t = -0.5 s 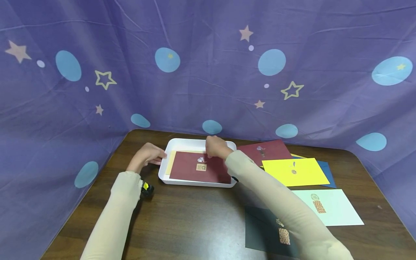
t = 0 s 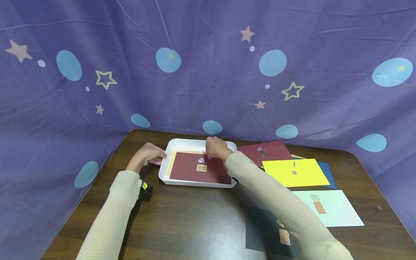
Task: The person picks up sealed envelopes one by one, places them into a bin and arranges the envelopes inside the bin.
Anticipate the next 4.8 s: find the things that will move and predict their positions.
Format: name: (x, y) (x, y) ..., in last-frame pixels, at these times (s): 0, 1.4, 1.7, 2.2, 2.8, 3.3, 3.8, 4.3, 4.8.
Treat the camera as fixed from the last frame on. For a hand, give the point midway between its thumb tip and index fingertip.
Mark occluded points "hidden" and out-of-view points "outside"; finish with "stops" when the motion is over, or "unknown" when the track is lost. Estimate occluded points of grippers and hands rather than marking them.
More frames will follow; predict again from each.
right hand: (205, 155) (205, 156) (207, 157) (219, 156) (242, 172) (261, 192) (272, 214) (276, 220) (278, 223)

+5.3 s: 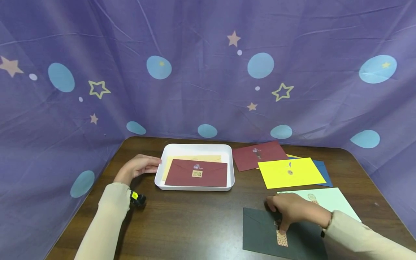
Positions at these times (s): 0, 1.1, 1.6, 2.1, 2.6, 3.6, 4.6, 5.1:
black envelope: (282, 233) (282, 235) (280, 233) (274, 225) (273, 224) (271, 220) (258, 196) (248, 182)
right hand: (273, 223) (273, 219) (275, 215) (273, 208) (271, 207) (273, 203) (265, 181) (258, 171)

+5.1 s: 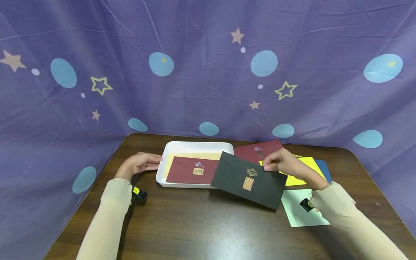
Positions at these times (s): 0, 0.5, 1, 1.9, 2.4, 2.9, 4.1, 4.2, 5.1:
black envelope: (249, 181) (245, 173) (243, 173) (236, 171) (230, 172) (224, 171) (213, 168) (211, 168) (200, 166)
right hand: (259, 170) (256, 163) (252, 160) (242, 157) (238, 158) (231, 157) (219, 153) (217, 152) (208, 151)

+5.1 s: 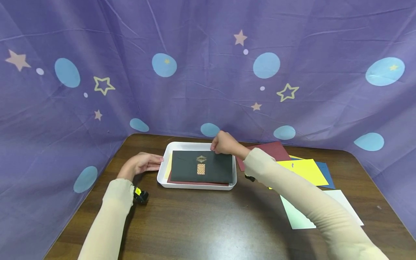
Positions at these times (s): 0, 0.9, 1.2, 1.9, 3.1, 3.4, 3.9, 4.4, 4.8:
right hand: (210, 152) (208, 151) (208, 152) (209, 155) (206, 157) (207, 157) (212, 153) (227, 153) (246, 164)

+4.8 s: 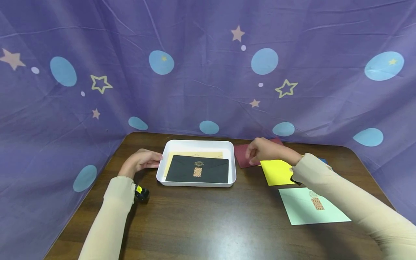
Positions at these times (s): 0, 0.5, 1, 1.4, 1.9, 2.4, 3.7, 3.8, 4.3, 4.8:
light green envelope: (316, 205) (316, 205) (316, 205) (316, 205) (316, 205) (316, 205) (323, 201) (322, 201) (318, 199) (306, 186)
right hand: (245, 162) (264, 179) (279, 190) (288, 194) (298, 197) (300, 197) (300, 193) (300, 191) (301, 187) (296, 175)

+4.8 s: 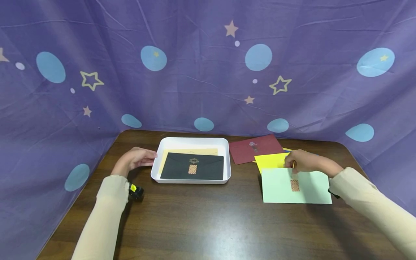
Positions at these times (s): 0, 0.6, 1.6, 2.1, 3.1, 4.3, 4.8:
light green envelope: (296, 186) (289, 179) (278, 167) (269, 162) (249, 139) (212, 145) (201, 156)
right hand: (290, 171) (279, 164) (275, 155) (269, 150) (258, 133) (218, 136) (206, 146)

